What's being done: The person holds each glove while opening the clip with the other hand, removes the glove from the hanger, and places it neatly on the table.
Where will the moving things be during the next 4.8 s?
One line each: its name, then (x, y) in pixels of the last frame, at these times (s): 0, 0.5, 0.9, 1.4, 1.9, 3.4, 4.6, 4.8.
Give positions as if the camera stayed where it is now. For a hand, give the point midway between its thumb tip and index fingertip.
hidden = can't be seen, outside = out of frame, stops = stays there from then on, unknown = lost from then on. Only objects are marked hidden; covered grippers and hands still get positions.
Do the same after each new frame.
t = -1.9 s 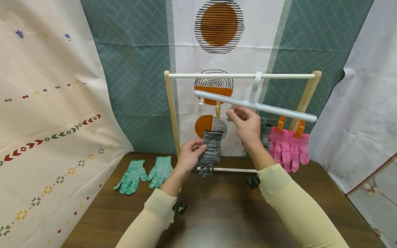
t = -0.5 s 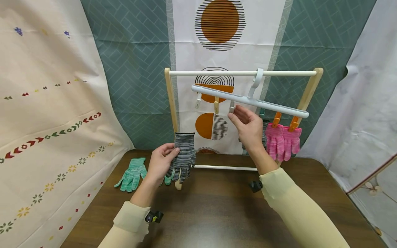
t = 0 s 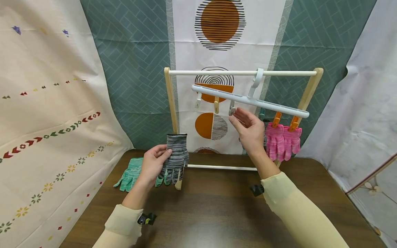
gray striped glove: (176, 158) (169, 160) (162, 162) (154, 165) (139, 172) (126, 203) (121, 208) (121, 208)
left hand: (169, 148) (162, 150) (155, 153) (146, 156) (131, 162) (114, 195) (111, 188) (113, 184)
right hand: (232, 113) (233, 118) (232, 124) (231, 134) (233, 143) (254, 153) (266, 142) (266, 140)

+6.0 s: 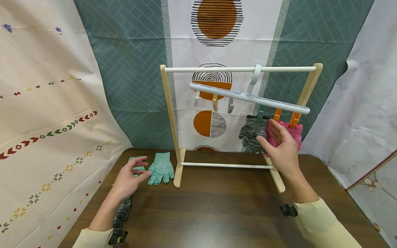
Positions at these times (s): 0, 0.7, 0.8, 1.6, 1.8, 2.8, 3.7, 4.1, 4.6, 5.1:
gray striped glove: (253, 134) (253, 134) (253, 134) (253, 134) (253, 134) (253, 134) (238, 141) stops
light blue clip hanger: (249, 98) (249, 98) (249, 98) (246, 97) (246, 96) (244, 97) (241, 98) stops
left hand: (147, 165) (162, 166) (163, 166) (193, 151) (199, 148) (224, 130) (236, 132) stops
right hand: (263, 129) (258, 123) (256, 122) (254, 112) (254, 112) (252, 113) (249, 114) (252, 110) stops

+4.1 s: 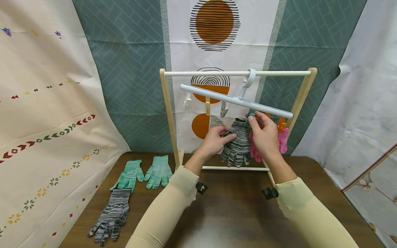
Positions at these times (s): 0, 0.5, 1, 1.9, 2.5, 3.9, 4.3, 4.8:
gray striped glove: (238, 143) (239, 143) (239, 142) (231, 143) (229, 143) (208, 153) (202, 156) (189, 163)
light blue clip hanger: (239, 101) (238, 102) (239, 102) (227, 103) stops
left hand: (233, 134) (235, 133) (234, 133) (226, 132) (223, 134) (202, 144) (196, 146) (182, 152)
right hand: (250, 113) (249, 112) (249, 112) (239, 111) stops

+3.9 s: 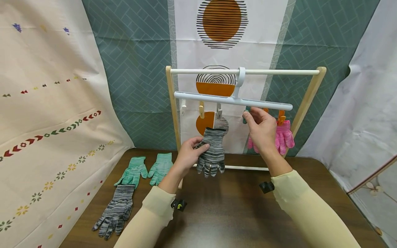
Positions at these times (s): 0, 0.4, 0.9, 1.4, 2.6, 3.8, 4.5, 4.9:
gray striped glove: (213, 152) (209, 154) (196, 160) (183, 165) (164, 191) (162, 203) (166, 204) (166, 204)
left hand: (207, 143) (201, 144) (186, 150) (176, 156) (154, 183) (151, 193) (151, 185) (153, 179)
right hand: (245, 110) (244, 110) (244, 111) (244, 111) (244, 111) (248, 113) (251, 118) (254, 120)

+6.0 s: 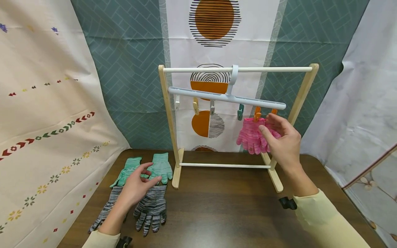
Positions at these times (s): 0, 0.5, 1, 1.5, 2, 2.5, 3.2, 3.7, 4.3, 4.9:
left hand: (155, 170) (164, 164) (175, 160) (186, 157) (197, 155) (204, 155) (212, 152) (220, 148) (234, 141) (245, 129)
right hand: (263, 120) (265, 120) (262, 120) (258, 119) (254, 116) (251, 114) (249, 112) (253, 112) (259, 113) (260, 112)

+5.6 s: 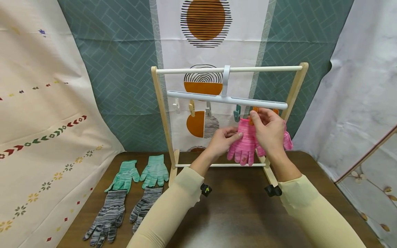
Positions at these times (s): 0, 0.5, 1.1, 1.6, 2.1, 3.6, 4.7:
pink glove: (244, 142) (244, 143) (242, 143) (241, 144) (237, 147) (219, 154) (201, 164)
left hand: (242, 133) (241, 133) (240, 135) (237, 136) (234, 139) (216, 143) (197, 152)

